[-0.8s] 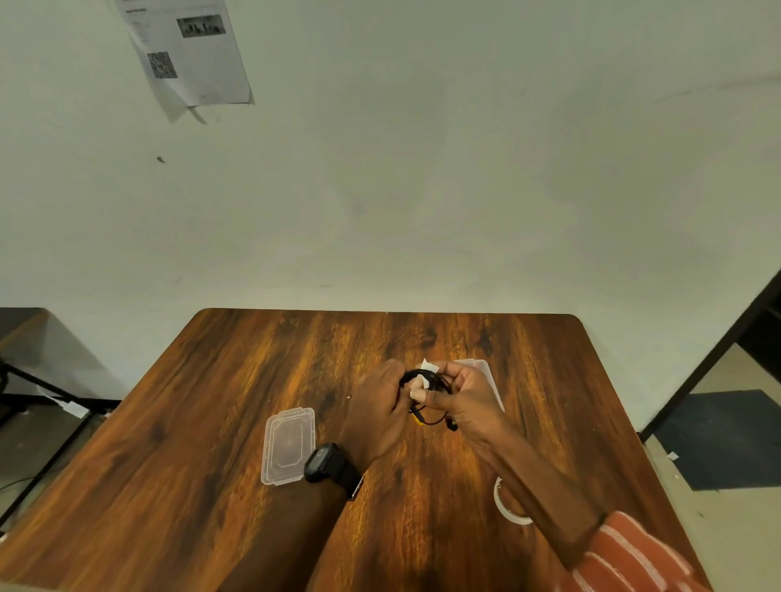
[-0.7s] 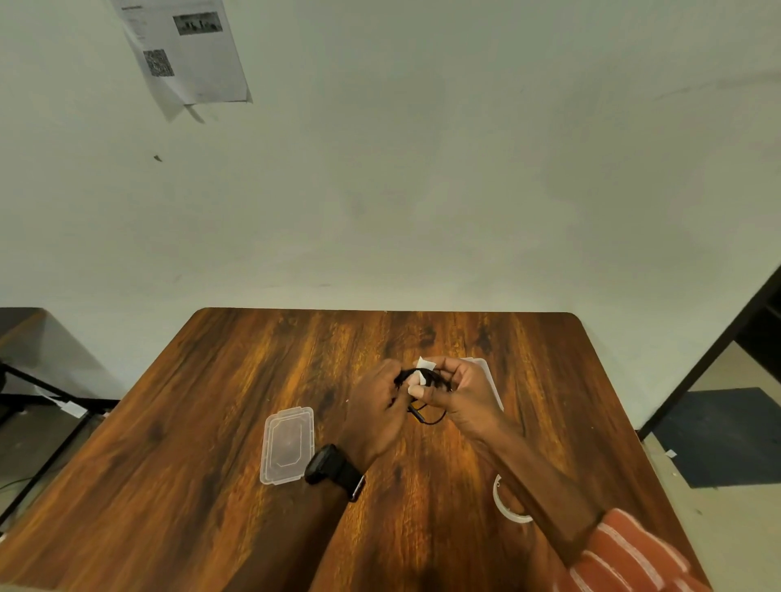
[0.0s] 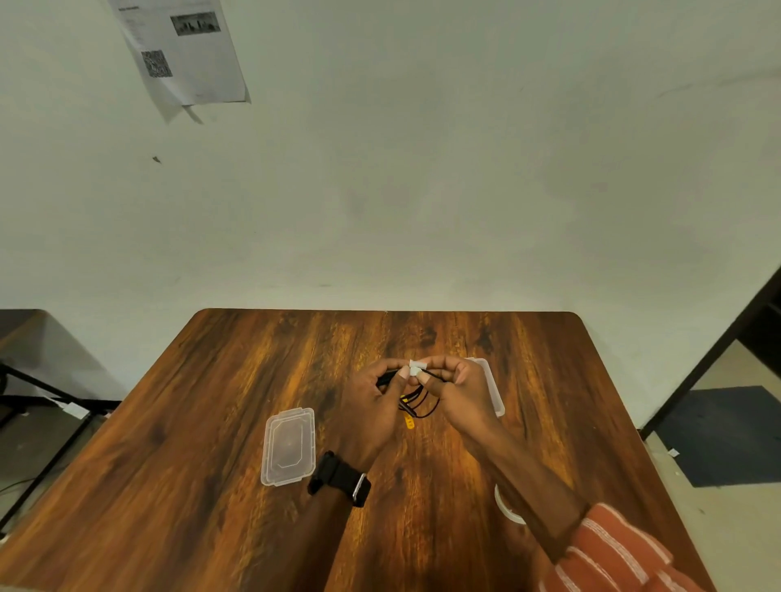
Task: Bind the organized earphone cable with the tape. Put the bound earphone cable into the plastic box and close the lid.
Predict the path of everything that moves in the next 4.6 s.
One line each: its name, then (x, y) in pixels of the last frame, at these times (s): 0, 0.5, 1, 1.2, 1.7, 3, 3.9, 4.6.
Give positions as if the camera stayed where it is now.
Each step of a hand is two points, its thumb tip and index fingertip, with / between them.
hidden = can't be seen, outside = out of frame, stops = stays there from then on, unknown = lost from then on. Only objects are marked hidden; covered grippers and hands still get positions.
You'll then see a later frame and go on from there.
coiled black earphone cable with tape: (411, 391) (416, 390) (438, 358) (446, 346) (470, 378) (423, 445) stops
clear plastic box with red latches: (483, 386) (483, 386) (483, 386) (483, 386) (483, 386) (421, 440) stops
clear plastic lid: (289, 447) (289, 447) (289, 447) (289, 447) (289, 447) (289, 447) (345, 408) (419, 438)
left hand: (406, 367)/(416, 360) (406, 362)/(417, 362) (430, 344)/(428, 330) (447, 338)/(442, 319) (468, 370)/(469, 360) (428, 470)/(425, 456) (348, 431)/(349, 414) (396, 423)/(390, 412)
right hand: (417, 376)/(416, 366) (420, 363)/(419, 369) (452, 344)/(446, 346) (461, 336)/(460, 334) (486, 382)/(485, 382) (464, 456)/(463, 461) (458, 439)/(456, 430) (459, 454)/(456, 451)

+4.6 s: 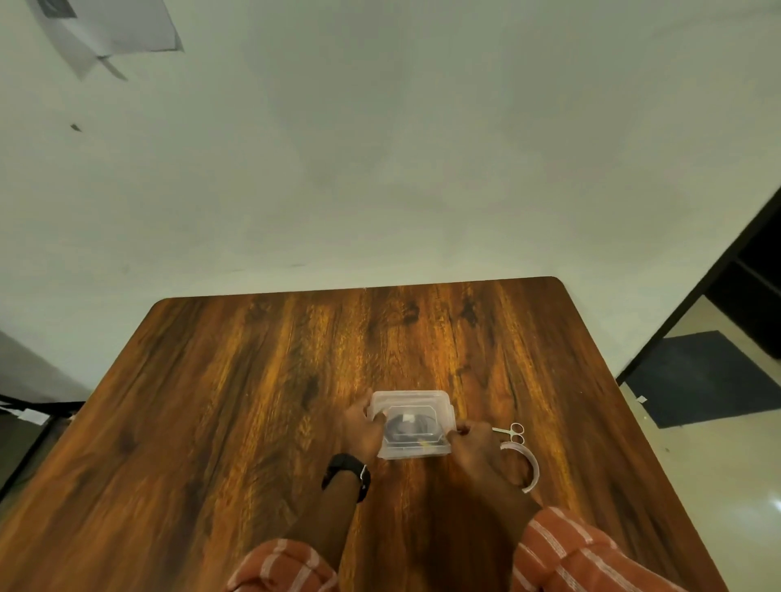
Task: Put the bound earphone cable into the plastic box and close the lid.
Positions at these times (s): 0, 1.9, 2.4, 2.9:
small silver scissors: (510, 432) (516, 435) (437, 419) (439, 429)
white tape roll: (516, 468) (516, 468) (516, 468) (477, 501)
left hand: (386, 410)/(379, 398) (407, 437)/(404, 426) unknown
right hand: (453, 434)/(450, 431) (519, 447)/(526, 442) (444, 421)/(443, 419) (449, 421)/(452, 419)

